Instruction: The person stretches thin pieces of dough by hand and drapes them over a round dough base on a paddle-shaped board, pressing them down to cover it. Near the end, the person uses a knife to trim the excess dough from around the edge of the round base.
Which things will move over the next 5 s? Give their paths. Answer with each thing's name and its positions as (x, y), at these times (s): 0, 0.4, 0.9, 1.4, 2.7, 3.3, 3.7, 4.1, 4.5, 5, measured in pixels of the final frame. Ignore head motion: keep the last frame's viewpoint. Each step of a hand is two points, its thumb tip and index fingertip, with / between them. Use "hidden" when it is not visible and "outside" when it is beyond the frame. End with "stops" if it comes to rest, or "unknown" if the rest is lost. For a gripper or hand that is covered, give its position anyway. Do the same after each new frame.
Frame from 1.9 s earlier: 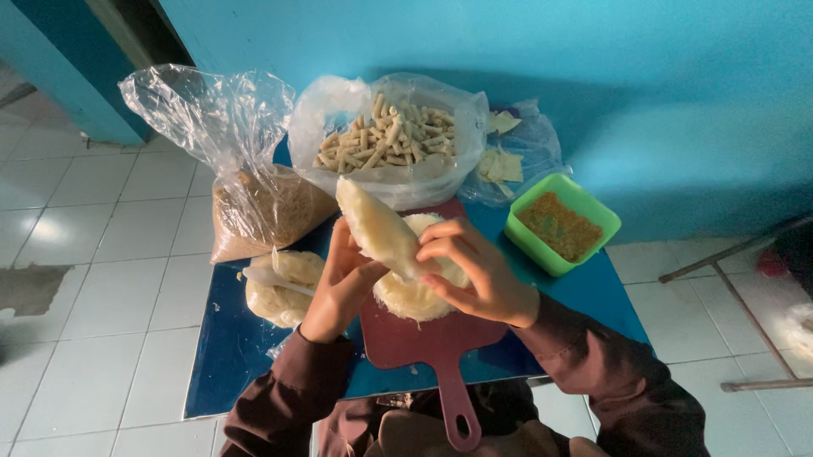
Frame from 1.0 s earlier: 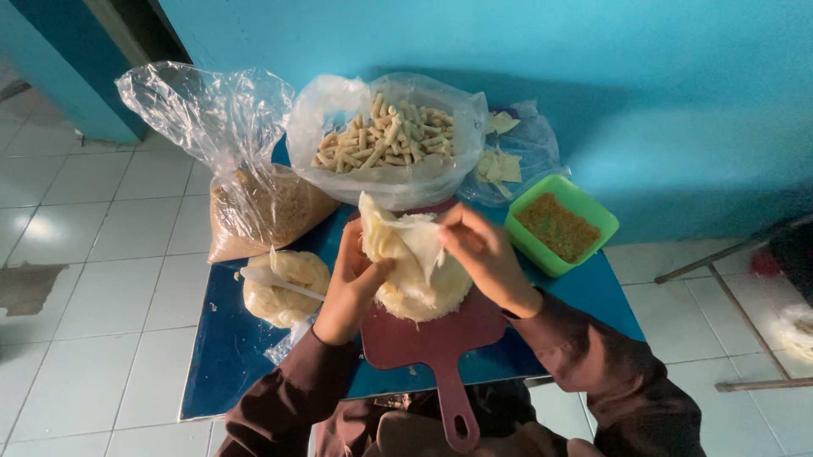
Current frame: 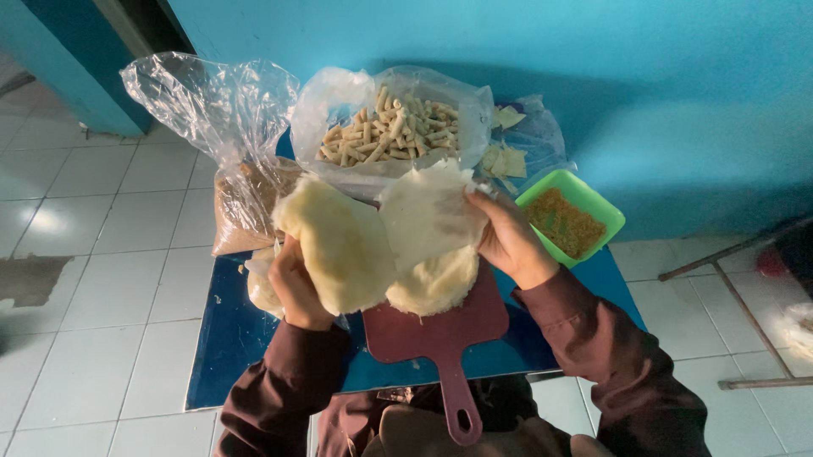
stack of thin pale dough wrappers: (337, 248) (319, 249) (326, 248) (329, 248) (393, 230) (396, 229) (395, 229) (393, 231) (403, 235) (389, 244)
thin round dough wrapper: (429, 216) (469, 193) (422, 254) (423, 259) stops
left hand: (312, 240)/(326, 204) (278, 234)/(307, 216) (285, 231)/(317, 214) (301, 235)/(311, 201) (401, 265)/(383, 208) (414, 275)/(388, 209) (412, 270)/(389, 210) (406, 267)/(390, 210) (407, 273)/(400, 215) (383, 250)/(380, 213)
right hand: (474, 191)/(459, 184) (503, 175)/(481, 161) (445, 288)/(403, 267) (428, 309)/(400, 273) (432, 267)/(422, 250) (432, 269)/(425, 255) (427, 270)/(423, 257) (449, 227)/(443, 227) (420, 258)/(421, 241) (456, 222)/(451, 224)

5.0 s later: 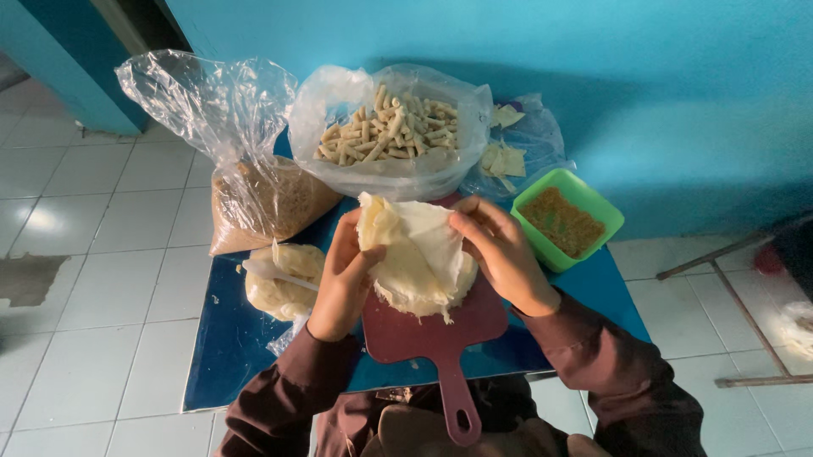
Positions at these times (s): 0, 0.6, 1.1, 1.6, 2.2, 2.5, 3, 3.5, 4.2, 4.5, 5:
stack of thin pale dough wrappers: (387, 244) (407, 268) (415, 242) (374, 238) (373, 250) (368, 244) (339, 236) (284, 209) (311, 216) (318, 218) (328, 216)
thin round dough wrapper: (434, 246) (427, 263) (431, 234) (410, 239) (416, 266) (415, 268) (422, 248) (466, 206) (419, 258) (421, 260) (426, 260)
left hand: (382, 250)/(379, 212) (413, 267)/(411, 228) (421, 271)/(417, 205) (340, 220)/(369, 208) (344, 234)/(377, 219) (341, 232)/(372, 217) (304, 212)/(335, 198) (239, 192)/(267, 168) (275, 197)/(302, 179) (282, 200)/(310, 184) (299, 202)/(328, 184)
right hand: (455, 221)/(450, 224) (425, 250)/(415, 231) (435, 243)/(423, 236) (447, 218)/(440, 225) (436, 234)/(403, 230) (426, 249)/(405, 240) (442, 237)/(422, 225) (492, 200)/(466, 190) (425, 298)/(391, 275) (426, 293)/(400, 271) (414, 299)/(396, 276)

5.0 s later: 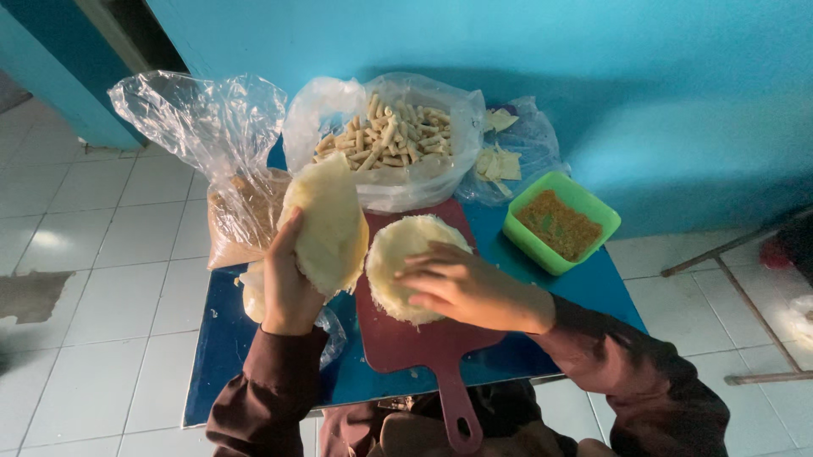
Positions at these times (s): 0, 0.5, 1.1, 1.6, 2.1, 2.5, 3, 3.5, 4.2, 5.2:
stack of thin pale dough wrappers: (325, 226) (355, 224) (357, 229) (364, 233) (367, 234) (368, 235) (359, 232) (348, 236) (368, 231) (285, 220)
thin round dough wrapper: hidden hidden hidden hidden hidden hidden (376, 229) (389, 235) (406, 245) (448, 222)
left hand: (296, 213)/(324, 194) (336, 256)/(332, 191) (351, 275)/(330, 191) (364, 273)/(343, 197) (373, 279)/(344, 197) (367, 270)/(340, 197) (369, 263)/(333, 195) (342, 273)/(322, 184) (366, 247)/(341, 188) (255, 229)/(247, 180)
right hand: (413, 306)/(394, 284) (369, 298)/(374, 277) (392, 262)/(387, 261) (385, 275)/(382, 270) (382, 279)/(380, 275) (394, 257)/(387, 258) (386, 272)/(384, 247) (409, 228)/(391, 222) (398, 236)/(385, 212) (479, 206)/(456, 188)

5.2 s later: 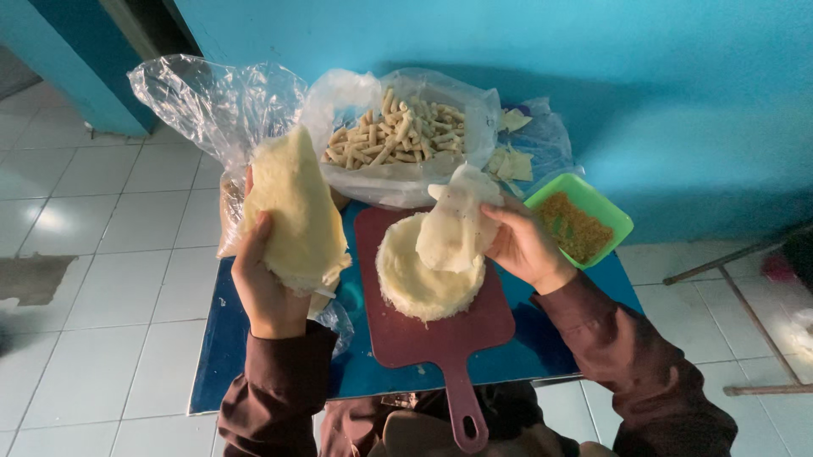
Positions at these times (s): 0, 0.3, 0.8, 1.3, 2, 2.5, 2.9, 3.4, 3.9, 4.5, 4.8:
stack of thin pale dough wrappers: (296, 212) (303, 215) (313, 218) (317, 218) (318, 219) (318, 221) (338, 224) (364, 229) (372, 230) (373, 248) (374, 255)
thin round dough wrapper: (457, 221) (429, 225) (427, 263) (432, 263) stops
thin round dough wrapper: hidden hidden hidden hidden hidden hidden hidden hidden (388, 250) (407, 251) (427, 245)
left hand: (266, 220)/(259, 170) (277, 220)/(268, 169) (291, 220)/(284, 168) (295, 222)/(291, 166) (298, 220)/(293, 167) (299, 220)/(295, 169) (311, 225)/(318, 175) (341, 240)/(341, 187) (375, 274)/(337, 188) (369, 275)/(341, 186) (356, 264)/(352, 182)
right hand: (489, 206)/(467, 186) (461, 235)/(422, 214) (453, 296)/(432, 268) (473, 235)/(477, 232) (477, 243)/(485, 233) (419, 233)/(417, 226) (412, 226)/(411, 215) (380, 287)/(382, 272) (402, 245)/(397, 247) (407, 241)/(398, 218) (423, 219)/(407, 196)

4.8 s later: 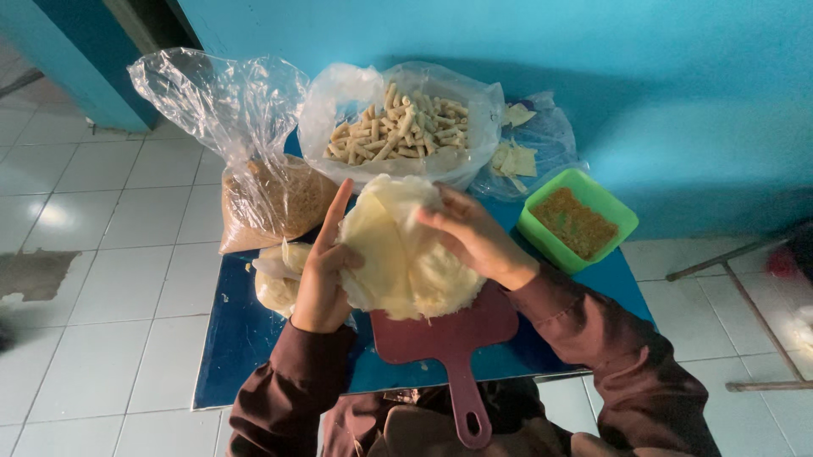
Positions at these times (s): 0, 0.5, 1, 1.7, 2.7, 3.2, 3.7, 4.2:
stack of thin pale dough wrappers: (376, 251) (351, 228) (318, 217) (323, 218) (327, 219) (328, 220) (344, 226) (360, 225)
thin round dough wrapper: (429, 241) (463, 173) (513, 174) (435, 260) stops
left hand: (359, 259)/(354, 177) (313, 251)/(324, 176) (289, 248)/(289, 168) (295, 245)/(289, 170) (303, 246)/(302, 171) (304, 249)/(304, 171) (326, 253)/(324, 171) (343, 268)/(331, 178)
right hand: (425, 215)/(410, 192) (510, 156)/(489, 147) (549, 157)/(531, 144) (447, 310)/(425, 282) (443, 223)/(445, 215) (447, 220)/(448, 206) (414, 210)/(409, 195) (381, 271)/(380, 256)

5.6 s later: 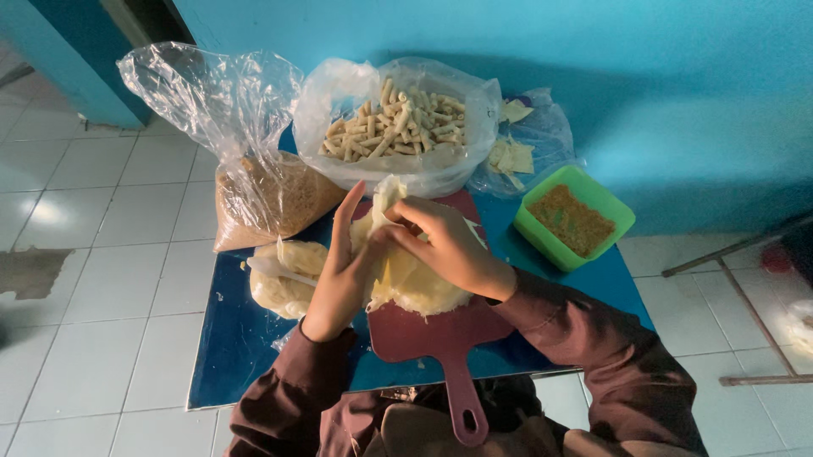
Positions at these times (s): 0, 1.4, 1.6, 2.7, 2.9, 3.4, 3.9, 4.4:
stack of thin pale dough wrappers: (380, 236) (306, 214) (310, 213) (376, 249) (373, 254) (364, 240) (343, 248) (361, 317)
thin round dough wrapper: (399, 239) (426, 257) (427, 256) (432, 260) (432, 260) (432, 260) (432, 260) hidden
thin round dough wrapper: hidden hidden hidden (399, 229) (407, 248) (431, 222) (456, 219) (436, 232)
left hand: (380, 240)/(363, 190) (274, 212)/(277, 173) (279, 213)/(285, 170) (355, 252)/(378, 192) (349, 245)/(373, 187) (331, 220)/(342, 180) (314, 214)/(333, 192) (381, 264)/(397, 282)
right hand: (388, 234)/(391, 221) (442, 280)/(437, 271) (466, 281)/(450, 272) (419, 219)/(405, 189) (424, 204)/(431, 186) (467, 175)/(477, 155) (456, 177)/(459, 161) (439, 182)/(436, 170)

